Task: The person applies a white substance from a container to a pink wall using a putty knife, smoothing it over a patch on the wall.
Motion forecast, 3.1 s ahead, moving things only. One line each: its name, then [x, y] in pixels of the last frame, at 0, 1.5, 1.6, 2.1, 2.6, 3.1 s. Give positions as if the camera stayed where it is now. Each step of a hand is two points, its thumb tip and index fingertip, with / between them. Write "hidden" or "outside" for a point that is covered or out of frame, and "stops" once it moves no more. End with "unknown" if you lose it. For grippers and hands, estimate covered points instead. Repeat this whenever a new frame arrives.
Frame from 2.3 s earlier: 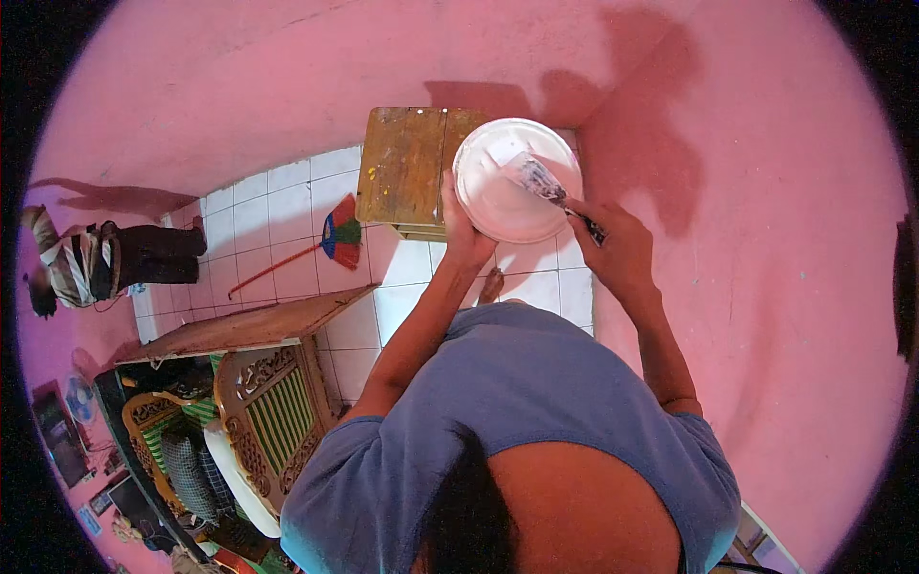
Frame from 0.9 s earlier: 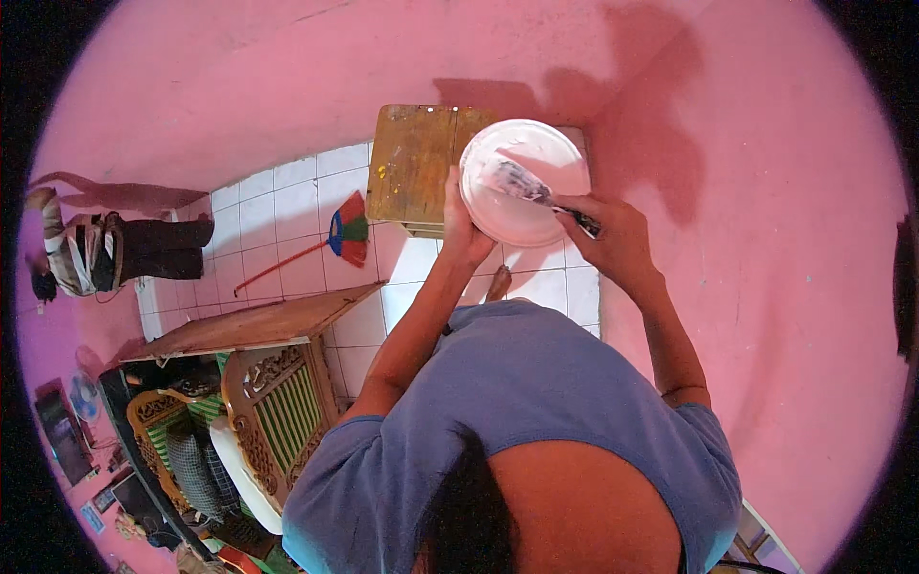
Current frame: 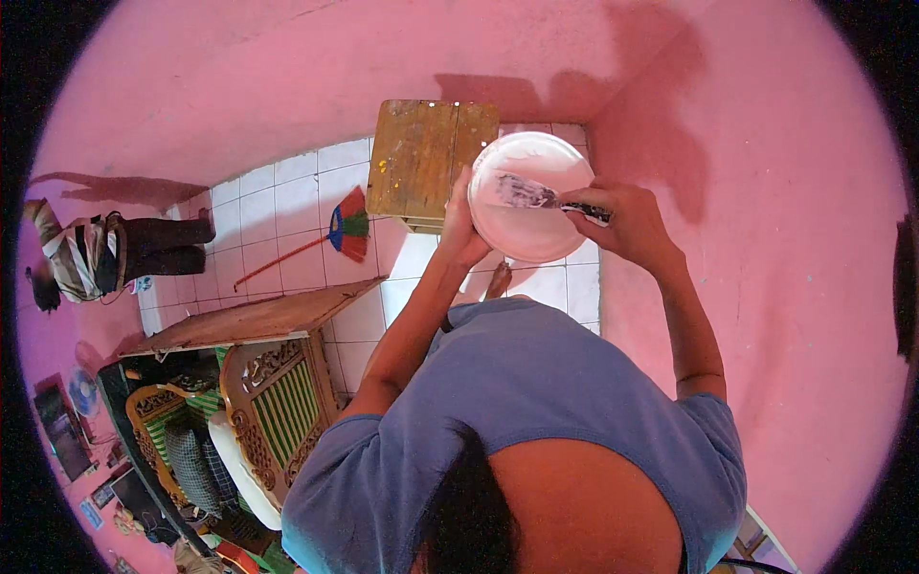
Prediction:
round white plastic putty container lid: [531, 197] [524, 176] [522, 174] [512, 159] [519, 168] [505, 132]
black-handled putty knife: [549, 199] [575, 173] [574, 174] [563, 194] [566, 190] [548, 149]
left hand: [463, 165]/[511, 163] [452, 164]/[492, 150] [450, 163]/[490, 149] [437, 158]/[477, 140] [447, 159]/[490, 145] [428, 138]/[463, 117]
right hand: [577, 217]/[567, 199] [604, 198]/[596, 177] [606, 200]/[597, 179] [590, 218]/[583, 200] [588, 211]/[584, 193] [639, 147]/[644, 108]

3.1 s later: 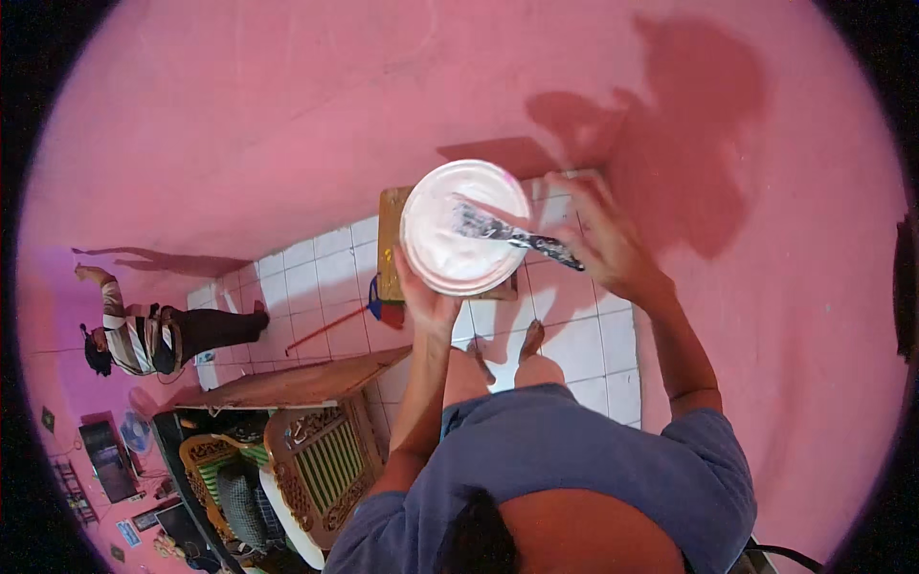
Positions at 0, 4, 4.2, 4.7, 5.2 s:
round white plastic putty container lid: [465, 227] [293, 112] [350, 76] [313, 11] hidden
black-handled putty knife: [510, 234] [302, 161] [350, 125] [288, 46] hidden
left hand: [393, 249]/[426, 220] [218, 95]/[263, 88] [278, 39]/[325, 47] outside unknown

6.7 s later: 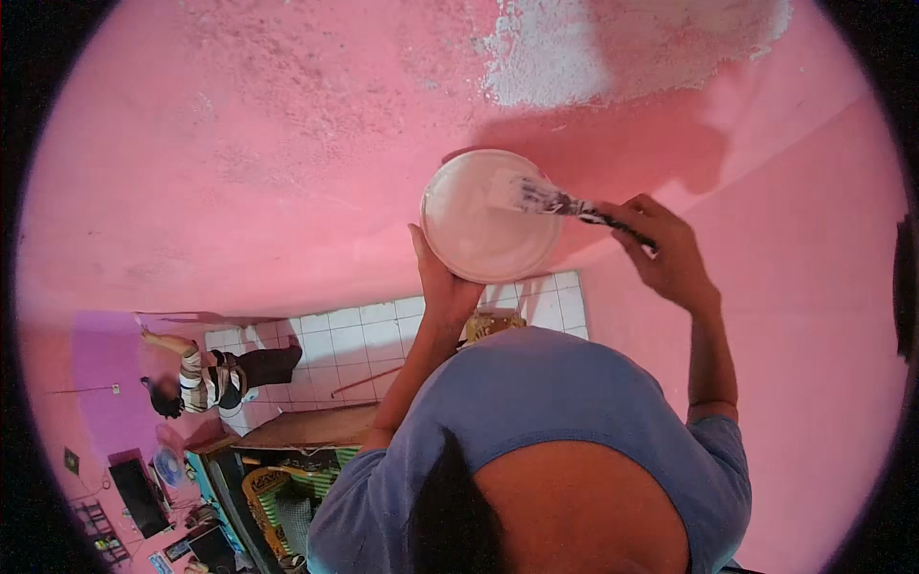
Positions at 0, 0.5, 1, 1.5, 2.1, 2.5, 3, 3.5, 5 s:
round white plastic putty container lid: [491, 215] [521, 226] [537, 223] [539, 228] [560, 244] [574, 252] [563, 237] [569, 245] [601, 196]
black-handled putty knife: [572, 208] [578, 244] [602, 246] [606, 239] [613, 257] [611, 272] [653, 303] [638, 288] [657, 239]
left hand: [411, 226]/[454, 198] [442, 224]/[490, 204] [460, 219]/[505, 200] [458, 224]/[501, 205] [479, 233]/[523, 217] [495, 232]/[543, 221] [488, 224]/[533, 210] [495, 231]/[539, 218] [551, 201]/[570, 158]
right hand: [620, 234]/[604, 210] [622, 263]/[603, 241] [636, 272]/[619, 248] [642, 269]/[627, 244] [647, 293]/[633, 264] [652, 307]/[636, 278] [685, 333]/[674, 309] [669, 325]/[658, 298] [678, 276]/[658, 241]

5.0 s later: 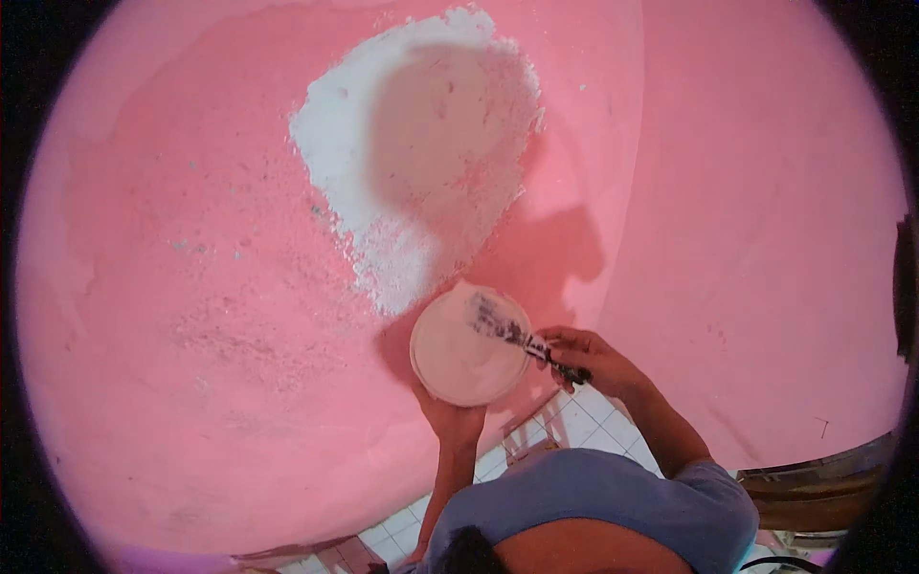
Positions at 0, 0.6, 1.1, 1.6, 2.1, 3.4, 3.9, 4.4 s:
round white plastic putty container lid: [471, 346] [481, 331] [491, 330] [484, 346] [483, 349] hidden [477, 359] [478, 358]
black-handled putty knife: [527, 342] [533, 332] [543, 147] [507, 123] [506, 102] [533, 139] [532, 138] [508, 94]
left hand: [441, 369]/[443, 337] [483, 356]/[451, 324] [477, 354]/[458, 322] [467, 369]/[455, 340] [447, 370]/[450, 348] unknown
right hand: [553, 353]/[534, 340] [563, 337]/[540, 325] [561, 196]/[551, 156] [522, 171]/[515, 132] [531, 147]/[518, 111] [547, 180]/[538, 143] [545, 173]/[537, 141] [533, 135]/[516, 102]

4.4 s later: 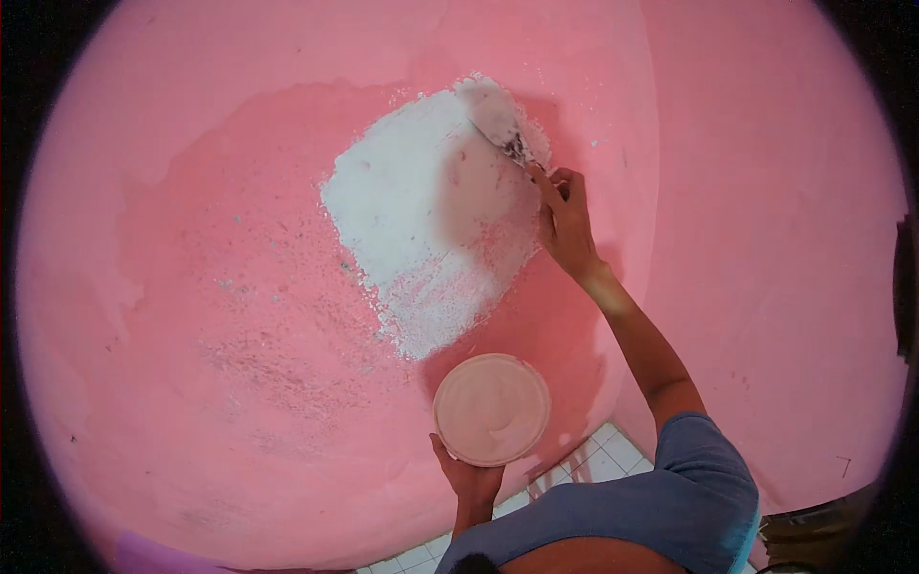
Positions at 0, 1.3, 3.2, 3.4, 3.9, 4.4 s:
black-handled putty knife: [523, 156] [522, 169] [513, 122] [545, 107] [556, 121] [549, 142]
right hand: [548, 195]/[529, 165] [549, 220]/[537, 185] [574, 139]/[538, 118] [591, 138]/[557, 112] [593, 156]/[566, 125] [584, 177]/[558, 151]

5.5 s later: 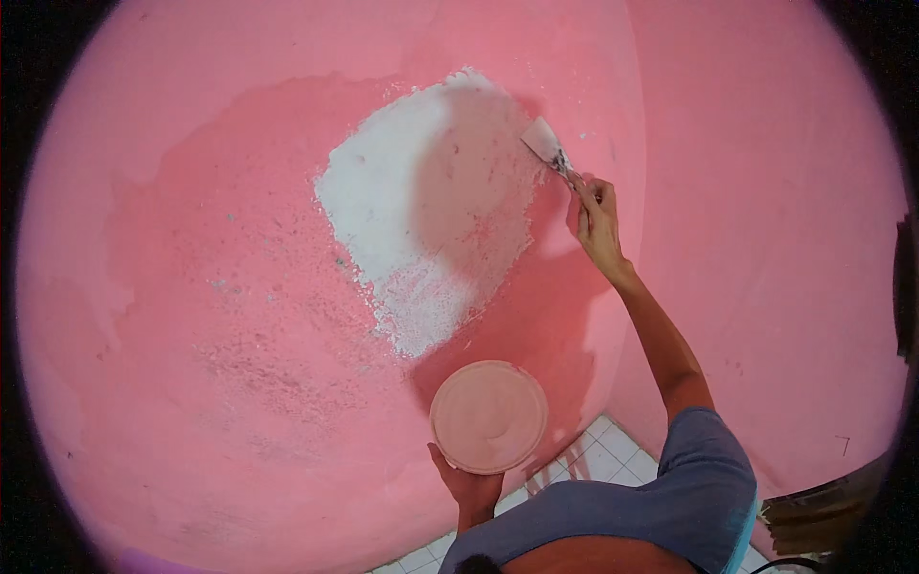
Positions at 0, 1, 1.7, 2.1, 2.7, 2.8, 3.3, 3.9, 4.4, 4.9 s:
round white plastic putty container lid: [488, 416] [484, 418] [482, 425] [472, 426] [467, 428] [467, 430] [469, 431] [456, 438] stops
black-handled putty knife: [564, 168] [511, 171] [481, 210] [483, 185] [484, 171] [475, 193] [484, 186] [498, 200] [501, 210] [494, 225]
left hand: [431, 445]/[459, 413] [427, 446]/[455, 416] [431, 453]/[455, 423] [417, 454]/[443, 423] [416, 458]/[438, 427] [415, 459]/[436, 429] [419, 462]/[437, 434] [410, 470]/[431, 441] unknown
right hand: [583, 208]/[570, 172] [537, 221]/[522, 187] [493, 255]/[483, 217] [487, 238]/[481, 198] [484, 219]/[488, 175] [475, 241]/[476, 197] [481, 235]/[485, 188] [493, 245]/[498, 203] [494, 260]/[497, 217] [493, 273]/[493, 232]

